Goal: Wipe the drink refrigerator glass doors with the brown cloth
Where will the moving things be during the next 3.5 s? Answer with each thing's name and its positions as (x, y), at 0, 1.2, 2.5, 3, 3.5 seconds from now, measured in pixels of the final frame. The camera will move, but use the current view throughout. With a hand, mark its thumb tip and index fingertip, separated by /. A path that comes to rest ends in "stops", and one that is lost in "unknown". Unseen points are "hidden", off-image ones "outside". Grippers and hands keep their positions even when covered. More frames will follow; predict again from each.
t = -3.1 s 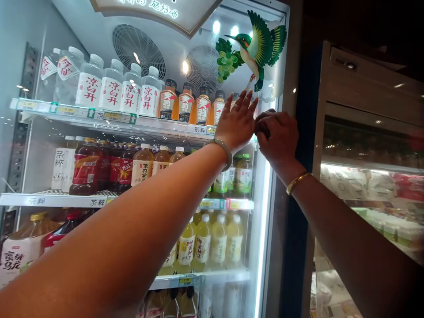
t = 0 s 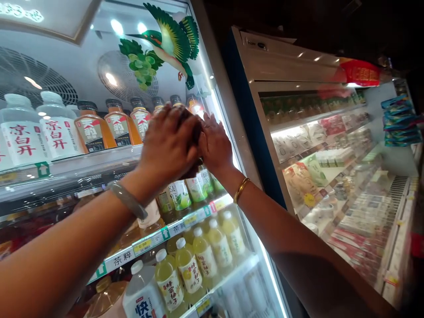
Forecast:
brown cloth: (193, 141) (183, 174) (151, 155) (155, 167) (146, 166)
left hand: (196, 146)/(197, 120) (197, 167)/(189, 162) (169, 142)/(163, 132) (169, 160)/(170, 155) (158, 166)/(160, 149)
right hand: (202, 133)/(194, 120) (194, 141)/(186, 122) (182, 145)/(177, 124) (185, 148)/(177, 126) (186, 148)/(177, 126)

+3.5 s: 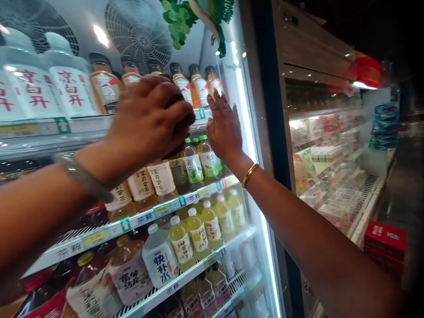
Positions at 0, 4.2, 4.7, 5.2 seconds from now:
brown cloth: (179, 131) hidden (93, 140) (64, 146)
right hand: (211, 119)/(205, 95) (136, 119)/(122, 105) (136, 128)/(117, 100) (121, 134)/(99, 107)

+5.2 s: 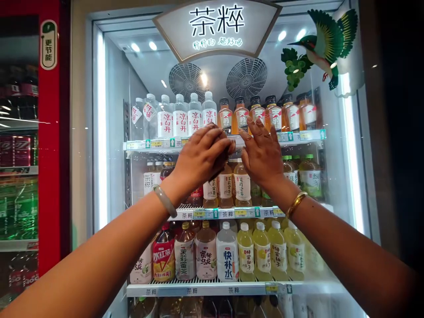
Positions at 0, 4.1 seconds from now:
right hand: (242, 149)/(236, 131) (202, 154)/(196, 145)

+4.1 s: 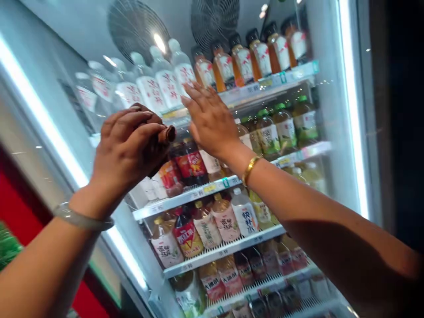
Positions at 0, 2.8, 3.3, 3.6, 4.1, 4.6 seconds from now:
brown cloth: hidden (111, 210) (140, 202) (174, 179) (193, 190) (223, 172)
right hand: (193, 116)/(182, 108) (116, 216)/(113, 204) (154, 207)/(136, 195) (187, 189)/(168, 171) (206, 196)/(190, 177) (233, 178)/(222, 158)

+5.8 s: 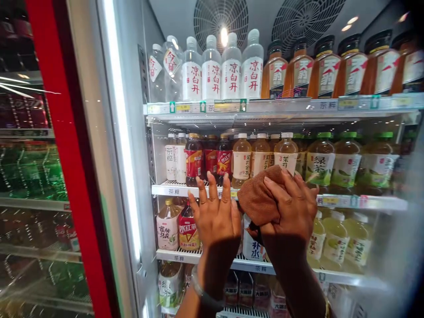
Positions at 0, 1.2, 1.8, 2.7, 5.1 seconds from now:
brown cloth: (262, 199) (273, 222) (316, 222) (324, 221) hidden
left hand: (227, 203)/(225, 179) (246, 209)/(249, 187) (263, 210)/(272, 187) (276, 215)/(287, 194) (319, 228)/(318, 200)
right hand: (265, 206)/(265, 185) (275, 231)/(270, 216) (302, 228)/(298, 221) (311, 231)/(308, 223) unknown

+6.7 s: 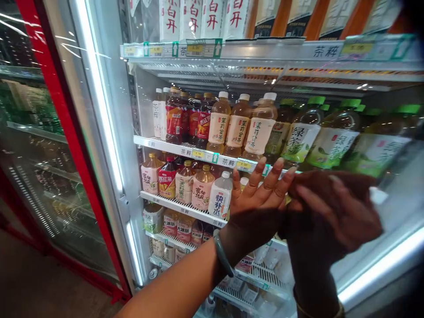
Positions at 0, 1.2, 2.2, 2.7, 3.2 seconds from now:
brown cloth: (325, 194) (366, 235) (332, 240) (309, 232) (277, 217)
left hand: (283, 198)/(292, 170) (322, 230)/(349, 208) (299, 236)/(324, 219) (273, 224)/(291, 207) (252, 211)/(263, 192)
right hand: (295, 196)/(303, 190) (342, 237)/(343, 233) (315, 245)/(320, 240) (291, 236)/(295, 232) (266, 226)/(263, 217)

